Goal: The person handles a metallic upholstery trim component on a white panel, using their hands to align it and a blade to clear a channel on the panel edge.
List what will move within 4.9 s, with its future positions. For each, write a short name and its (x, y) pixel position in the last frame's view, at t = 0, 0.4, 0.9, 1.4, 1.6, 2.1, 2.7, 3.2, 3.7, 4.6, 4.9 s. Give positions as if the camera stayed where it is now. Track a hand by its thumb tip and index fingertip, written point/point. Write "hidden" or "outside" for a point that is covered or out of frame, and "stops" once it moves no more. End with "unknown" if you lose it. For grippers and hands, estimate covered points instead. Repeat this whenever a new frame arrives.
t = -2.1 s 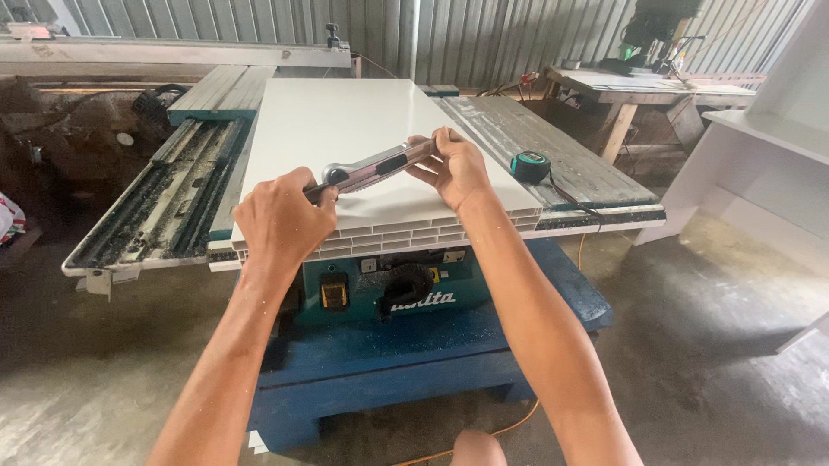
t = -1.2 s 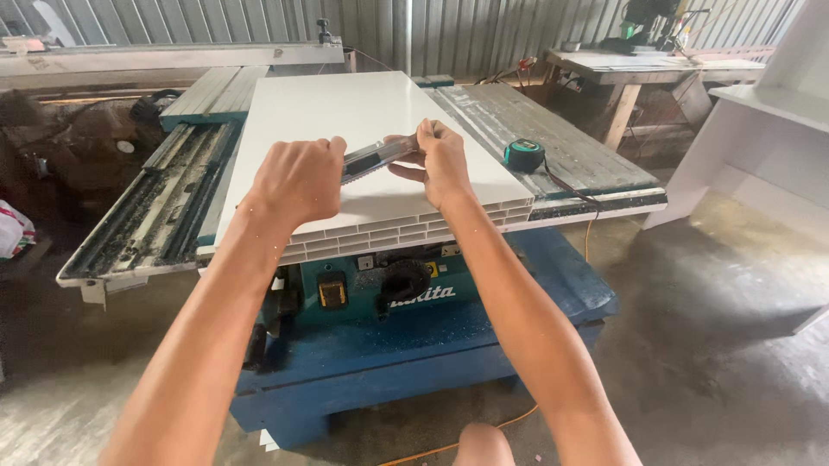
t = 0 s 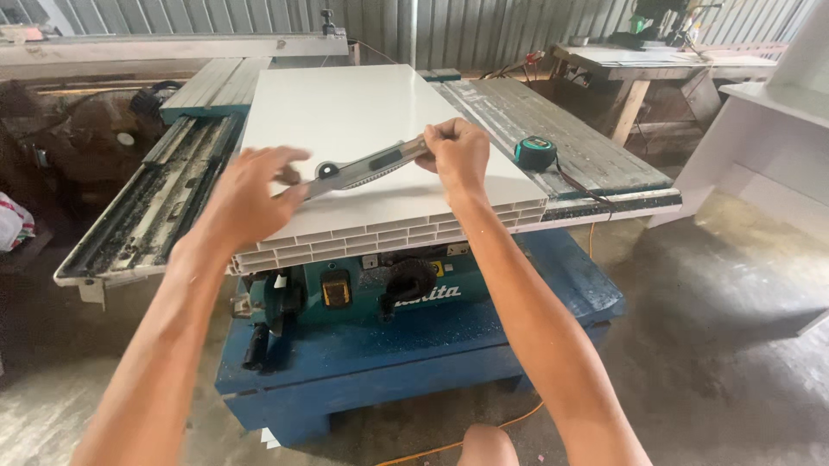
silver and black utility knife: (372, 164) (370, 165) (313, 133) (324, 111) (335, 115) (344, 116) (346, 115) (349, 119) (353, 106) (350, 124) (350, 125)
steel snap-off knife blade: (315, 188) (300, 191) (237, 94) (297, 25) (318, 28) (339, 38) hidden hidden hidden hidden hidden
left hand: (301, 189)/(314, 159) (265, 200)/(263, 208) (198, 62)/(195, 64) outside outside (342, 1)/outside (338, 21)/outside (346, 37)/(350, 13) (336, 52)/outside (347, 96)/(364, 27) (350, 113)/(365, 28)
right hand: (429, 127)/(426, 135) (429, 133)/(424, 133) (371, 159)/(365, 135) (346, 170)/(336, 154) (352, 173)/(347, 157) (359, 173)/(353, 159) (361, 177)/(358, 162) (355, 173)/(359, 162) (365, 160)/(361, 152) (355, 169)/(355, 159) (353, 167)/(356, 158)

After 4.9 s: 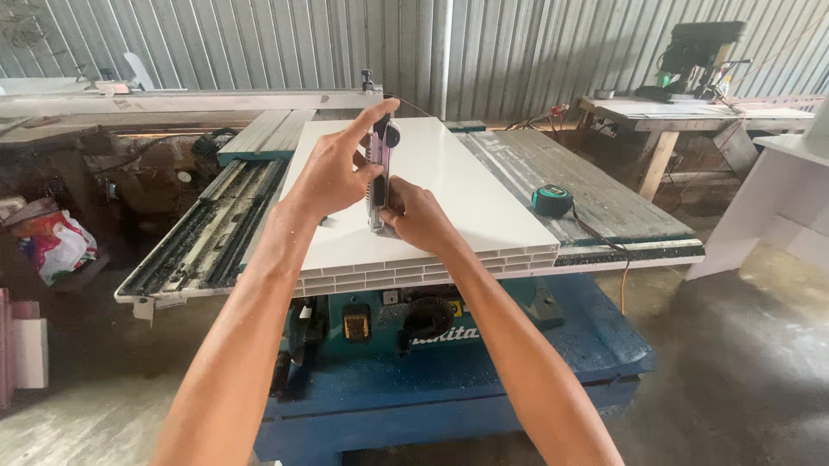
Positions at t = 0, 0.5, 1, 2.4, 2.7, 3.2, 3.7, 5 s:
silver and black utility knife: (378, 173) (382, 174) (379, 175) (385, 174) (400, 168) (366, 179) (346, 188) (339, 188)
left hand: (378, 164)/(394, 96) (367, 180)/(399, 104) (361, 179)/(385, 114) (375, 170)/(410, 114) (349, 171)/(357, 134) (308, 184)/(310, 175) (283, 179)/(286, 174) (300, 167)/(304, 157)
right hand: (380, 210)/(382, 201) (378, 210)/(380, 202) (378, 210)/(381, 201) (405, 130)/(418, 90) (447, 132)/(439, 127) (422, 175)/(412, 173) (397, 191)/(380, 188) (384, 209)/(362, 200)

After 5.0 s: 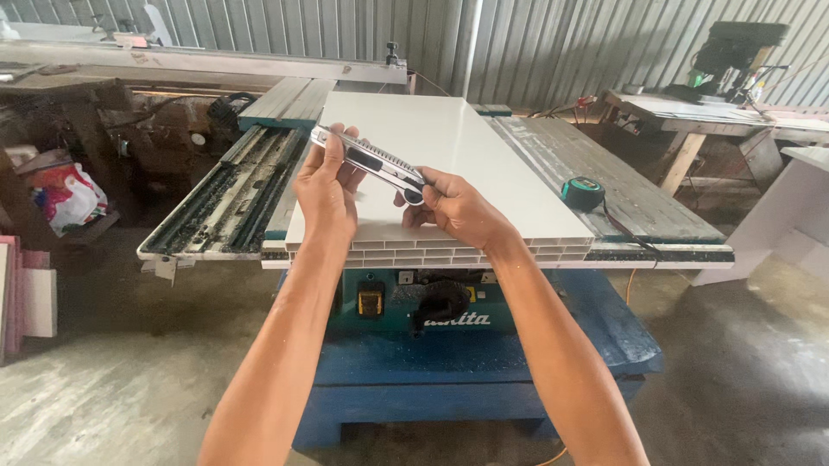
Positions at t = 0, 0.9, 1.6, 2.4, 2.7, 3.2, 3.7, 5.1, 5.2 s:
left hand: (334, 135)/(338, 126) (326, 137)/(326, 130) (404, 181)/(355, 126) (398, 177)/(358, 132) (396, 180)/(360, 137) (391, 176)/(360, 138) (388, 175)/(357, 137) stops
right hand: (418, 186)/(394, 175) (406, 182)/(393, 196) (413, 174)/(405, 184) (411, 177)/(398, 187) (411, 192)/(401, 193) (411, 191)/(398, 188) (415, 190)/(401, 188) stops

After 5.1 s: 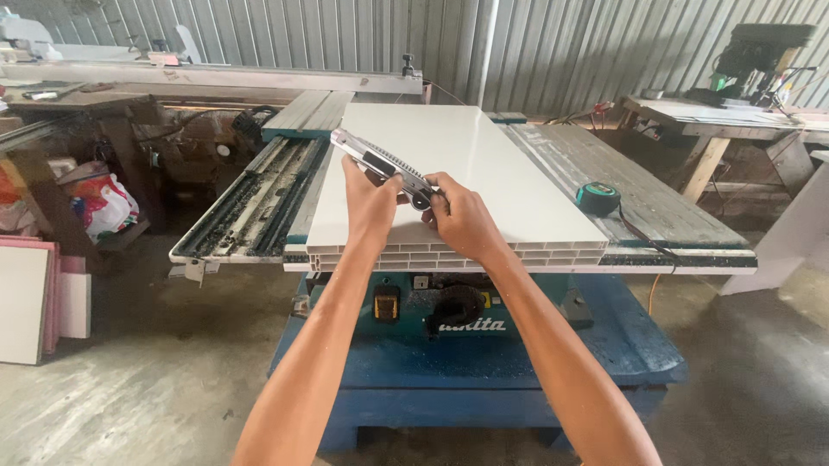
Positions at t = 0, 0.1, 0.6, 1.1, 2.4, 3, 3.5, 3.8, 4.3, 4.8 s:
left hand: (396, 180)/(363, 145) (400, 181)/(369, 147) (398, 177)/(370, 143) (392, 178)/(359, 146) (360, 156)/(361, 137) (347, 156)/(350, 136) (360, 149)/(364, 133) (360, 150)/(365, 137) (360, 151)/(365, 139) (354, 152)/(363, 150)
right hand: (435, 195)/(417, 187) (437, 196)/(419, 187) (436, 199)/(416, 191) (429, 192)/(419, 193) (440, 201)/(422, 189) (434, 189)/(427, 196) (435, 197)/(422, 190) (431, 195)/(422, 188) (427, 201)/(423, 203) (425, 200)/(414, 195)

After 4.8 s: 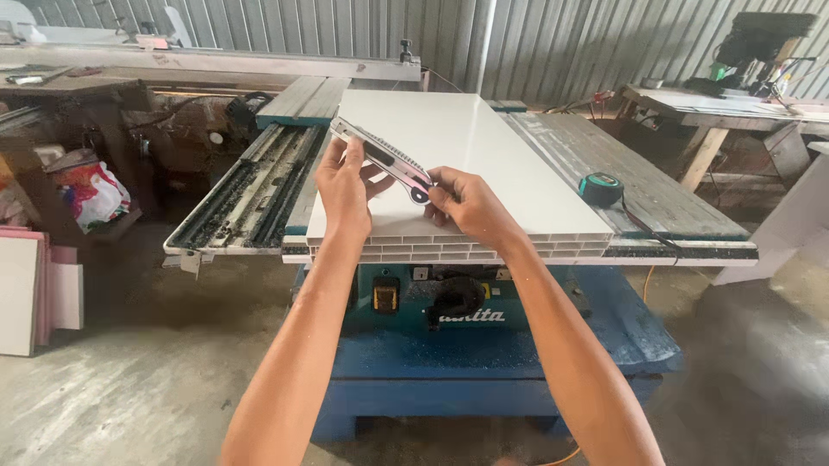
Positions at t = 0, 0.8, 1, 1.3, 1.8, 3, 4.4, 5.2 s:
silver and black utility knife: (385, 157) (402, 161) (400, 161) (403, 158) (399, 164) (399, 169) (393, 174) (394, 175)
steel snap-off knife blade: hidden (356, 115) (348, 109) (347, 109) (340, 117) (304, 175) (276, 157) (265, 124)
left hand: (353, 139)/(362, 137) (405, 150)/(392, 141) (398, 144)/(394, 144) (364, 123)/(365, 126) (335, 106)/(340, 116) (325, 143)/(327, 137) (277, 122)/(276, 125) (283, 142)/(264, 130)
right hand: (426, 189)/(414, 184) (417, 206)/(422, 190) (419, 207)/(422, 194) (423, 199)/(426, 192) stops

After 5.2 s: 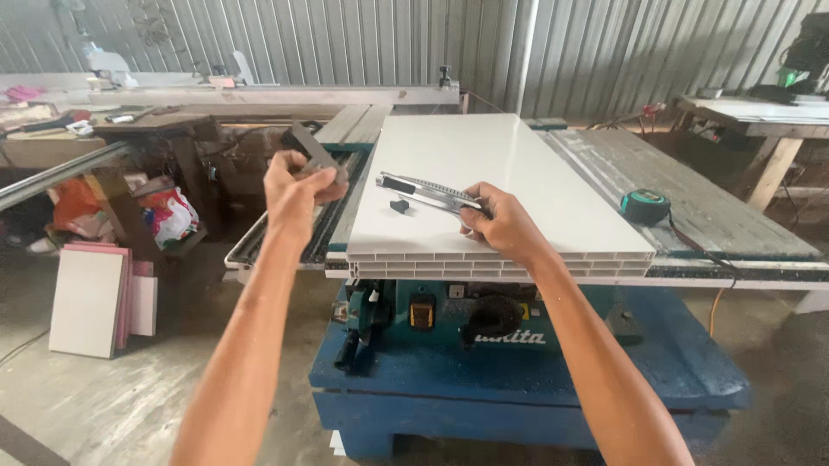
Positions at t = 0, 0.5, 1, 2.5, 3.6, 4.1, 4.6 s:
silver and black utility knife: (430, 194) (434, 190) (432, 190) (444, 187) (447, 195) stops
steel snap-off knife blade: (315, 151) (334, 160) (342, 159) (369, 165) (382, 178) (392, 178) (391, 180)
left hand: (330, 167)/(314, 157) (358, 163)/(353, 167) (370, 167)/(365, 166) (382, 165)/(389, 179) (404, 181)/(404, 188) stops
right hand: (458, 212)/(456, 205) (461, 209)/(458, 204) (460, 209)/(459, 203) (451, 195)/(464, 197) (453, 203)/(458, 195) stops

